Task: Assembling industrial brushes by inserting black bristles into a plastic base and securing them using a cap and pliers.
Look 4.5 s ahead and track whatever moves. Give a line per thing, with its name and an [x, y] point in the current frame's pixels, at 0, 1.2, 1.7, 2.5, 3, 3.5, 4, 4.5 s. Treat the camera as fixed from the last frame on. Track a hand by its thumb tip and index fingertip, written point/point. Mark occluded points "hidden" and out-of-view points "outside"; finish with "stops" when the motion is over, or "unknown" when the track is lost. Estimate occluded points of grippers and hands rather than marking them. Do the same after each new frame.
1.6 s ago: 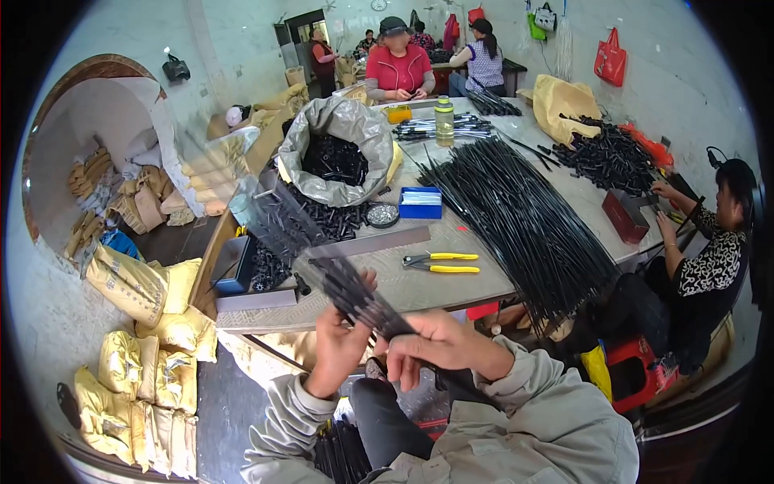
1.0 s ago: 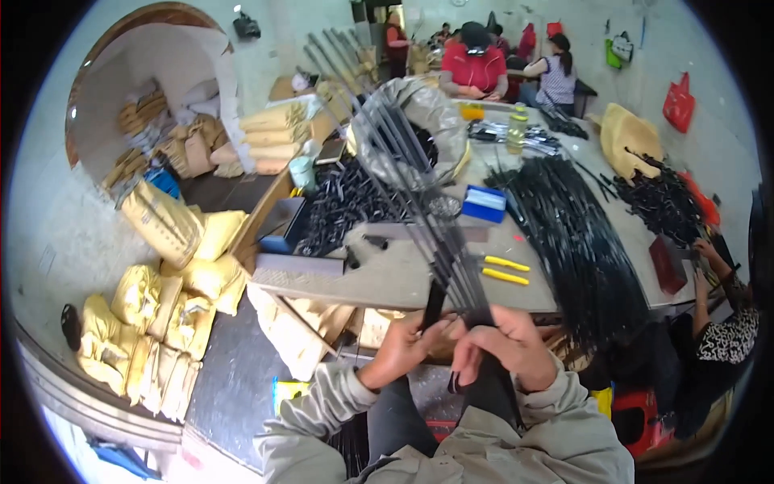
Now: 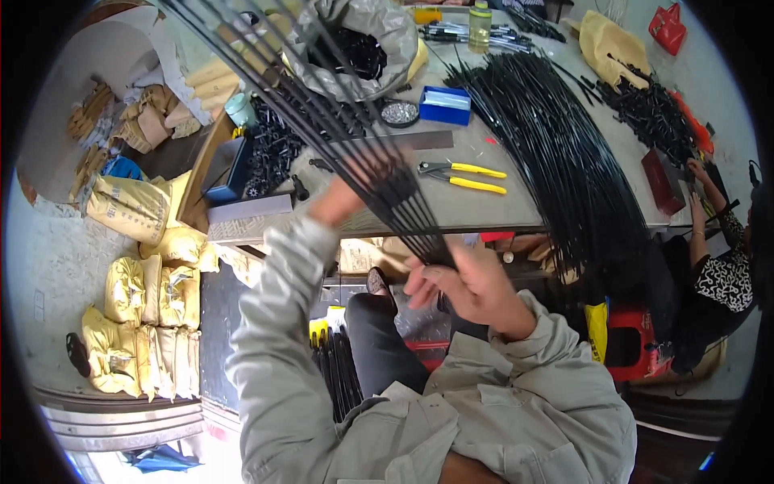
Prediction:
left hand: [393, 166]/[396, 155] [403, 238]/[408, 195] [394, 241]/[405, 199] [401, 236]/[405, 189] [399, 233]/[401, 193] unknown
right hand: [425, 270]/[410, 265] [438, 112]/[435, 107] [457, 104]/[459, 106] [414, 129]/[410, 126] [428, 136]/[421, 134] [426, 135]/[414, 132] [418, 131]/[413, 130] [414, 128]/[410, 129]

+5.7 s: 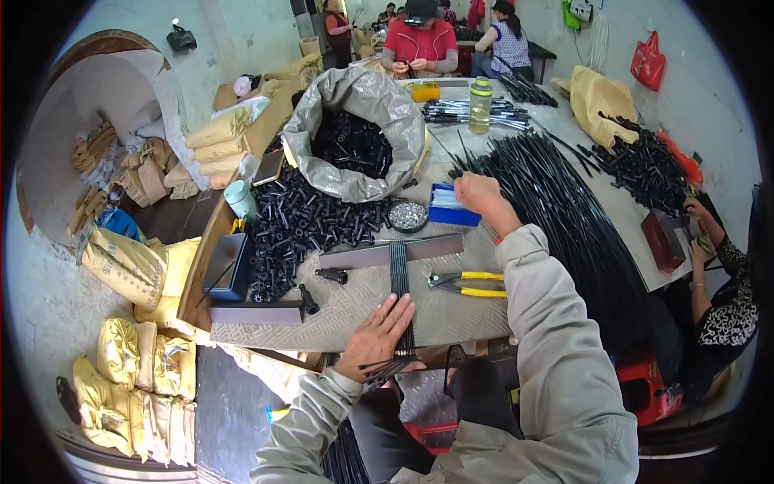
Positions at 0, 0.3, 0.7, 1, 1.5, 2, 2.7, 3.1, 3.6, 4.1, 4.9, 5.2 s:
bundle of black ribs: [402, 296] [398, 294] [400, 303] [401, 303] [402, 305] [401, 307] [402, 304] [402, 303] [402, 301] [402, 292] [399, 289] [397, 312]
thin metal wire: hidden hidden [409, 234] [405, 234] [404, 235] [403, 235] [395, 235] [392, 236] [392, 230] stops
right hand: [461, 194]/[461, 194] [420, 208]/[417, 206] [427, 230]/[422, 231] [424, 229]/[419, 230] [424, 228]/[420, 230] [428, 229]/[419, 231] [418, 230]/[411, 228] [408, 229]/[406, 229] [409, 219]/[409, 219] [459, 181]/[459, 180] [461, 182]/[460, 181] [479, 193]/[468, 189]

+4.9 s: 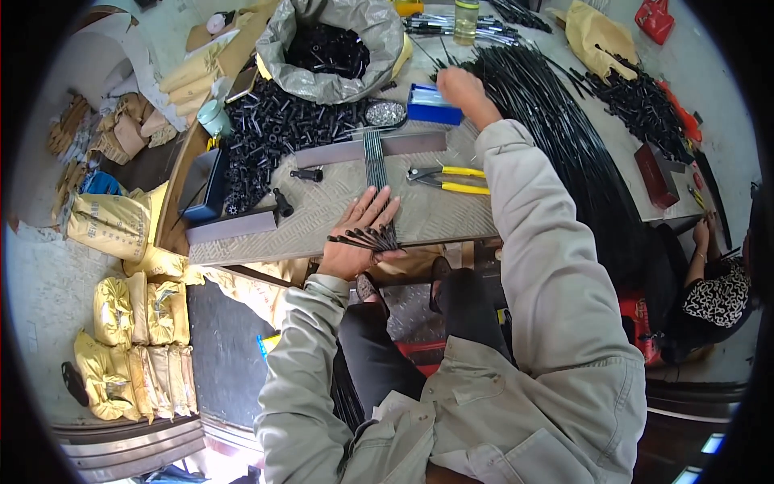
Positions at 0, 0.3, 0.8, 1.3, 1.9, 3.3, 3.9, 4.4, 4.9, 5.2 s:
bundle of black ribs: [379, 188] [376, 207] [384, 247] [386, 248] [374, 252] [491, 340] [388, 285] [425, 315] [419, 318] [431, 343]
thin metal wire: [371, 131] [369, 128] hidden hidden hidden hidden hidden hidden hidden [403, 319]
thin metal wire: [371, 127] [369, 124] hidden hidden hidden hidden hidden hidden hidden [409, 325]
thin metal wire: hidden [435, 81] [398, 190] [396, 203] [368, 208] hidden hidden hidden hidden hidden
left hand: [402, 256]/[396, 198] [402, 236]/[384, 173] [394, 200]/[405, 180] [401, 214]/[408, 195] [394, 240]/[388, 200] [433, 293]/[435, 267] [377, 320]/[379, 300] [437, 342]/[438, 334] [403, 356]/[404, 341] [427, 346]/[449, 334]
right hand: [445, 88]/[445, 88] [460, 82]/[448, 77] [426, 193]/[413, 179] [424, 197]/[416, 189] [406, 201]/[369, 177] [647, 416]/[644, 418] [441, 359]/[425, 353] [434, 363]/[425, 354] [422, 366]/[413, 364] [448, 365]/[435, 356]

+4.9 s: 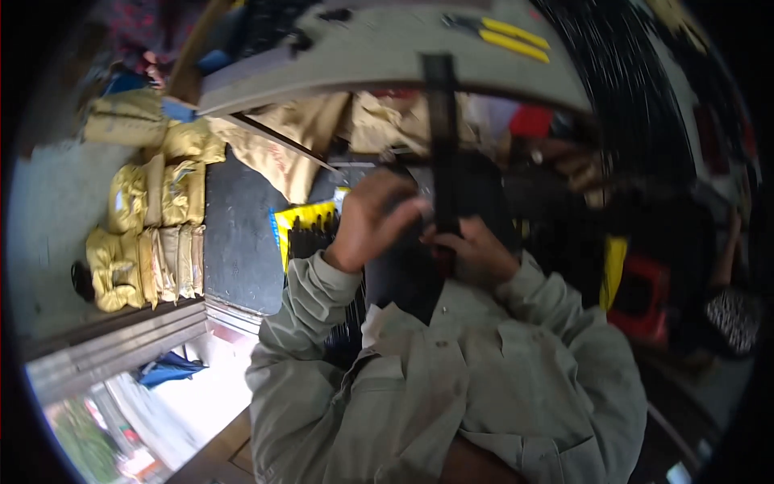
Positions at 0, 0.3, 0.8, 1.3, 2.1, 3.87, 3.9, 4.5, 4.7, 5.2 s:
bundle of black ribs: [445, 181] [455, 190] [446, 222] [437, 233] [406, 204] [412, 242] [413, 236] [452, 256] [454, 258] [460, 262]
thin metal wire: hidden [435, 166] [428, 153] [425, 146] [399, 140] hidden hidden [445, 155] [442, 160] [452, 172]
thin metal wire: hidden [441, 174] [428, 161] [426, 153] [402, 145] hidden hidden [453, 165] [455, 164] [461, 179]
thin metal wire: hidden hidden hidden hidden hidden hidden hidden [455, 215] [457, 217] [466, 226]
small black plastic cap: hidden hidden hidden hidden hidden [355, 38] [355, 38] [451, 119] [451, 123] [439, 143]
black plastic runner sleeve: hidden hidden hidden hidden hidden outside [382, 6] [493, 107] [489, 106] [468, 114]
left hand: [418, 200]/[423, 183] [450, 187]/[478, 191] [455, 176]/[469, 186] [451, 169]/[462, 168] [412, 146]/[421, 148] [416, 150]/[428, 157] [413, 149]/[425, 157] [430, 168]/[449, 171] [439, 178]/[446, 169] [449, 195]/[435, 163]
right hand: [437, 238]/[428, 234] [468, 241]/[454, 227] [470, 149]/[466, 134] [457, 143]/[454, 135] outside [353, 17]/[357, 11] [361, 33]/[364, 27] [463, 114]/[447, 101] [462, 116]/[446, 105] [439, 134]/[432, 125]

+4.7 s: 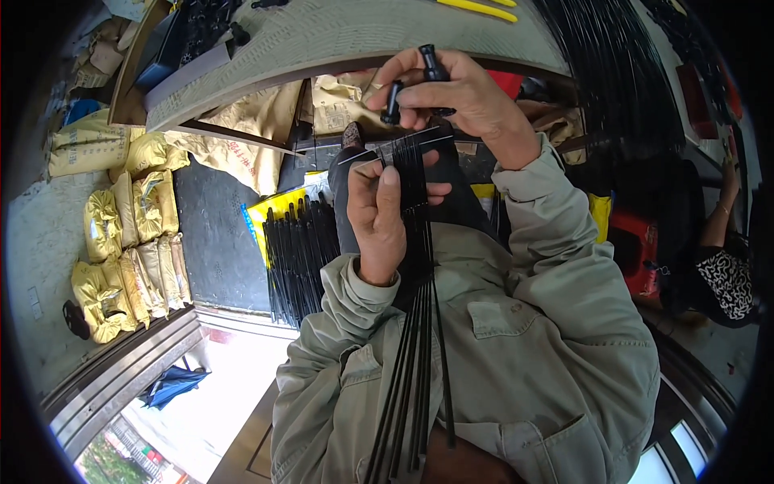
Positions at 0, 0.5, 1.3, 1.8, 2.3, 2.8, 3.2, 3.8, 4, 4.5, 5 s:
bundle of black ribs: [417, 254] [422, 261] [426, 260] [424, 265] [422, 269] [413, 259] [411, 262] [409, 260] [409, 257] [423, 259] [421, 259]
thin metal wire: [389, 145] [400, 160] [407, 163] [405, 157] [404, 156] [388, 156] [379, 157] [389, 150] [385, 154] [385, 154] [371, 163]
thin metal wire: [405, 148] [412, 167] [418, 170] [416, 162] [416, 161] [399, 161] [382, 166] [391, 160] [386, 164] [387, 162] [374, 170]
thin metal wire: [415, 208] [424, 220] [428, 223] [426, 218] [423, 218] [411, 214] [405, 214] hidden hidden hidden hidden
small black plastic cap: [392, 103] [378, 131] [384, 141] [387, 149] [390, 160] [369, 144] [357, 147] [353, 151] [352, 153] [347, 153] [336, 162]
black plastic runner sleeve: [435, 76] [409, 90] [393, 94] [391, 96] [393, 104] [458, 134] [464, 166] [429, 176] [430, 175] [418, 193] [416, 194]
left hand: [387, 168]/[396, 153] [399, 189]/[380, 152] [406, 192]/[385, 157] [405, 183]/[391, 159] [402, 182]/[390, 163] [385, 179]/[373, 153] [374, 186]/[351, 160] [367, 187]/[348, 164] [356, 183]/[344, 164] [351, 183]/[347, 163] [338, 189]/[338, 168]
right hand: [404, 93]/[384, 82] [376, 120]/[369, 109] [361, 128]/[386, 119] [354, 132]/[394, 119] [355, 143]/[398, 125] [459, 90]/[441, 113] [432, 133]/[414, 131] [383, 191]/[389, 183] [384, 193]/[392, 196] [376, 187]/[378, 167] [375, 200]/[374, 185]

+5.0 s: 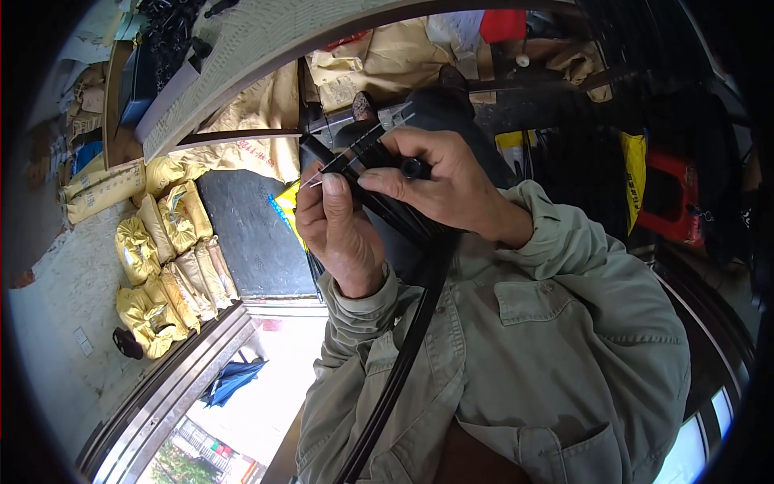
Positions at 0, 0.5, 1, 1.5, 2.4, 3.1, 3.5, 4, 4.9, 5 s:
bundle of black ribs: [433, 242] [422, 250] [412, 264] [417, 261] [416, 253] [422, 253] [426, 246] [349, 216] [300, 271] [306, 271]
thin metal wire: [357, 144] [392, 138] [402, 140] [398, 137] [341, 149] [328, 163] [328, 161] [371, 142] [288, 230] [277, 234]
thin metal wire: [362, 151] [397, 141] [408, 146] [403, 143] [347, 157] [333, 169] [340, 162] [381, 147] [298, 233] [285, 237]
small black plastic cap: [319, 152] [361, 143] [379, 133] [377, 128] hidden hidden hidden hidden hidden hidden
black plastic runner sleeve: [415, 168] [489, 50] [337, 103] [342, 98] [294, 140] [275, 158] [277, 164] [278, 132] [222, 235] [223, 235]
left hand: [326, 182]/[324, 157] [357, 172]/[361, 140] [383, 167]/[376, 147] [383, 161]/[371, 133] [318, 190]/[323, 151] [301, 202]/[315, 154] [303, 212]/[311, 149] [292, 203]/[280, 125] [268, 264]/[243, 242] [265, 265]/[241, 243]
right hand: [368, 185]/[367, 168] [467, 34]/[442, 23] [334, 127]/[284, 83] [340, 118]/[299, 81] [353, 177]/[356, 121] [342, 191]/[342, 171] [343, 195]/[338, 187] [338, 193]/[333, 165] [294, 250]/[294, 230] [294, 254]/[295, 235]

